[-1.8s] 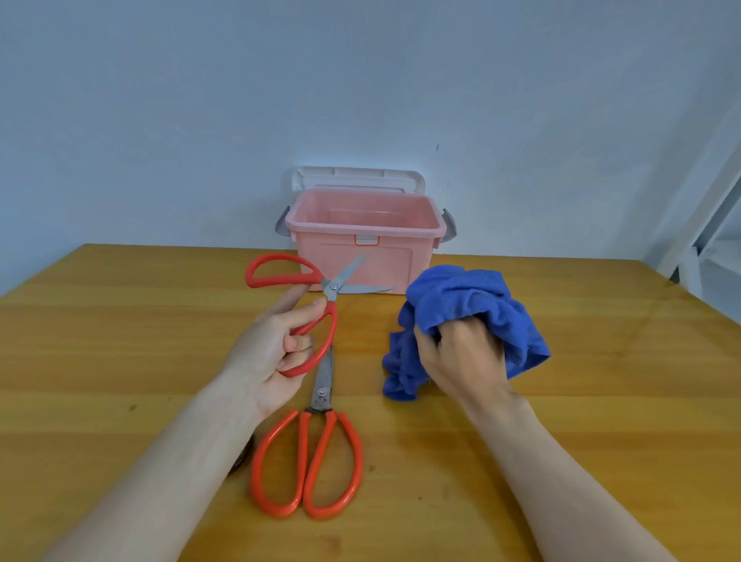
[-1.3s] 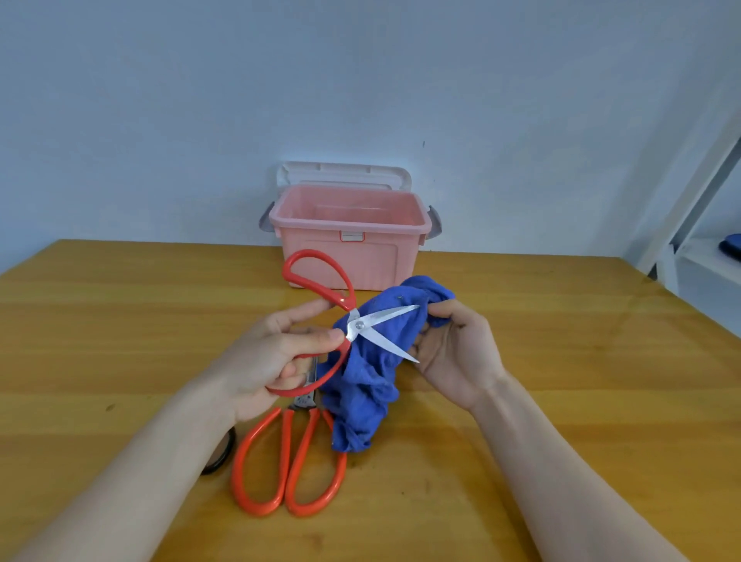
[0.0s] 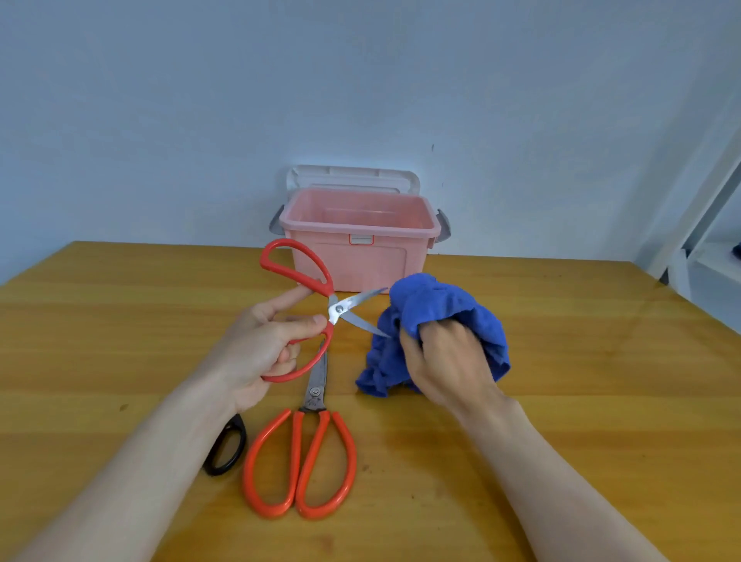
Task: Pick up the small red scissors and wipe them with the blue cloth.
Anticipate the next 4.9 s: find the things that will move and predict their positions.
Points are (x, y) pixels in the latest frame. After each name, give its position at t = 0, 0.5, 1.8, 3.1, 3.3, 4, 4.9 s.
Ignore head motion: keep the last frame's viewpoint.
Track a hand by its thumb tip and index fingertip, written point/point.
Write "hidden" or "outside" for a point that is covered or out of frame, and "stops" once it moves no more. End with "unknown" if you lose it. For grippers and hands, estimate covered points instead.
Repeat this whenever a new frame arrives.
small red scissors: (332, 309) (334, 288) (331, 301) (340, 309) (356, 307) (374, 308) (390, 286)
blue cloth: (434, 315) (400, 323) (415, 325) (413, 341) (420, 347) stops
left hand: (323, 324)/(313, 281) (331, 307)/(316, 266) (325, 322)/(320, 284) (295, 296)/(310, 351) (295, 303)/(313, 356) (317, 304)/(348, 321) (329, 301)/(358, 294)
right hand: (408, 321)/(408, 342) (373, 347)/(377, 364) (464, 292)/(470, 297) (422, 302)/(430, 351) (387, 317)/(366, 347) (378, 322)/(368, 347) (398, 298)/(391, 335)

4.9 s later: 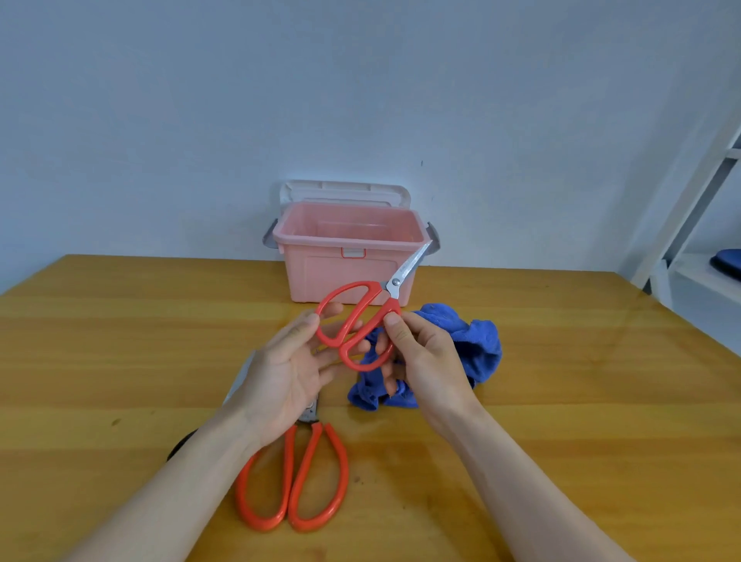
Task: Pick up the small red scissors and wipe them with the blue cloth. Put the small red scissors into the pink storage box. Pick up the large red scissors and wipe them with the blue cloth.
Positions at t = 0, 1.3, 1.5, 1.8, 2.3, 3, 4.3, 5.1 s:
small red scissors: (381, 300) (344, 205) (327, 208) (332, 212) (336, 240) hidden hidden hidden
large red scissors: (303, 438) (303, 438) (303, 438) (303, 438) (303, 438) (303, 438) (347, 403) (368, 357)
left hand: (321, 315)/(350, 308) (313, 203)/(322, 202) (288, 204)/(307, 204) (295, 200)/(313, 199) (300, 212)/(313, 204) (300, 227)/(313, 217) (367, 387)/(366, 310) (364, 379)/(355, 382)
right hand: (388, 311)/(382, 347) (366, 196)/(356, 191) (350, 198)/(336, 203) (343, 210)/(351, 221) (351, 250)/(360, 247) (360, 228)/(356, 234) (367, 346)/(359, 364) (403, 321)/(387, 331)

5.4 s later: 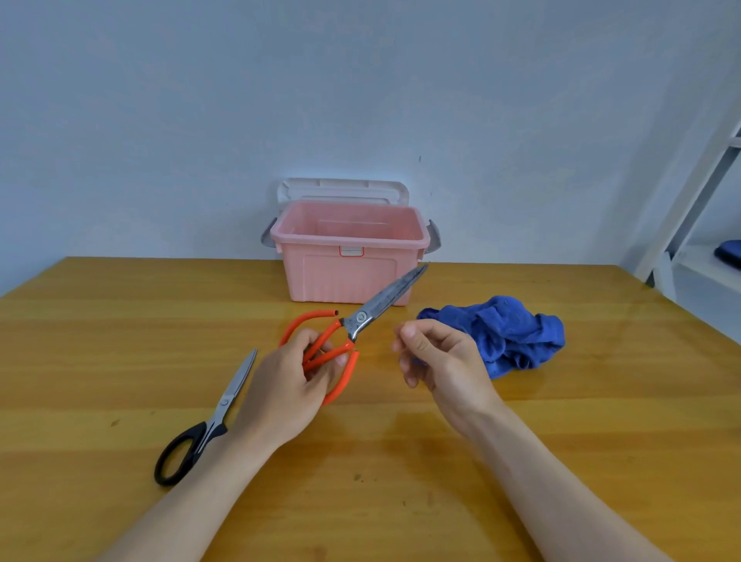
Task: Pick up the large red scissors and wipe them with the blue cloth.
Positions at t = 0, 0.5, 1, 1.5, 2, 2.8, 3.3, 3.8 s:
blue cloth: (496, 334) (496, 334) (450, 347) (400, 383) (377, 385) (377, 385) (382, 395) (398, 390)
large red scissors: (345, 333) (342, 328) (348, 336) (333, 332) (322, 327) (319, 323) (316, 323) (312, 321)
left hand: (346, 354)/(333, 359) (343, 352)/(335, 355) (354, 358)/(334, 361) (338, 351)/(313, 353) (330, 343)/(306, 351) (328, 338)/(305, 345) (326, 337)/(301, 344) (323, 333)/(300, 341)
right hand: (402, 331)/(390, 330) (452, 321)/(458, 302) (452, 327)/(453, 350) (395, 332)/(405, 320) (403, 335)/(423, 369) (380, 313)/(419, 354) (347, 369)/(357, 353) (408, 343)/(403, 336)

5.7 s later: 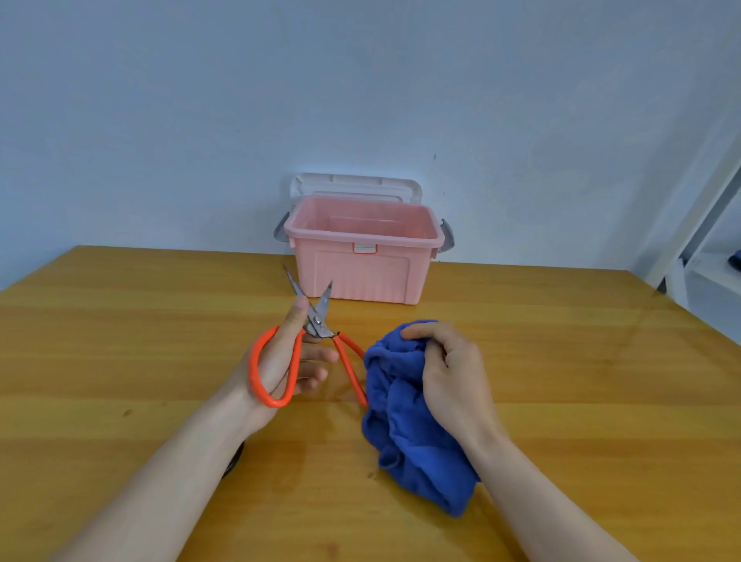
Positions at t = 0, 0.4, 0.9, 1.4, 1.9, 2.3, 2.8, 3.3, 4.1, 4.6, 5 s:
blue cloth: (413, 415) (417, 431) (408, 433) (390, 457) (422, 368) (427, 352) (421, 360) (422, 348) (411, 377) (396, 387) (399, 399)
large red scissors: (320, 336) (350, 323) (394, 288) (360, 305) (380, 328) (371, 335) (368, 335) (357, 338) (308, 337) (319, 349) (331, 348)
right hand: (433, 341)/(401, 333) (369, 367)/(379, 347) (413, 311)/(415, 349) (370, 339)/(361, 361) (423, 323)/(436, 286) (393, 333)/(386, 306) (393, 333)/(386, 310) (385, 327)/(372, 324) (418, 319)/(418, 293) (364, 361)/(363, 348) (353, 350)/(375, 381)

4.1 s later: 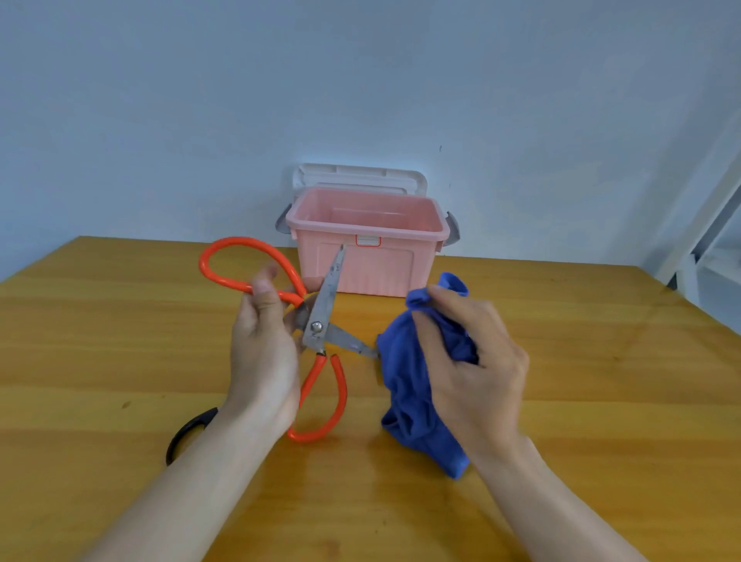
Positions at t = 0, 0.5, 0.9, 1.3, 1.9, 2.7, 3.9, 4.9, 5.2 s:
blue cloth: (415, 373) (399, 382) (402, 395) (407, 392) (435, 388) (419, 381) (406, 373) (399, 378) (398, 380)
large red scissors: (309, 330) (320, 342) (332, 342) (373, 310) (347, 296) (348, 311) (353, 312) (356, 310) (354, 304)
left hand: (261, 272)/(283, 253) (288, 280)/(319, 276) (313, 280)/(339, 258) (382, 338)/(395, 307) (351, 326)/(367, 297) (355, 339)/(370, 334) (364, 327)/(371, 336) (364, 324)/(363, 335) (360, 323)/(361, 328)
right hand: (423, 313)/(423, 286) (367, 355)/(366, 342) (355, 345)/(378, 377) (396, 316)/(374, 326) (479, 287)/(475, 295) (363, 330)/(358, 300) (380, 318)/(370, 287) (385, 333)/(369, 289) (392, 324)/(370, 289)

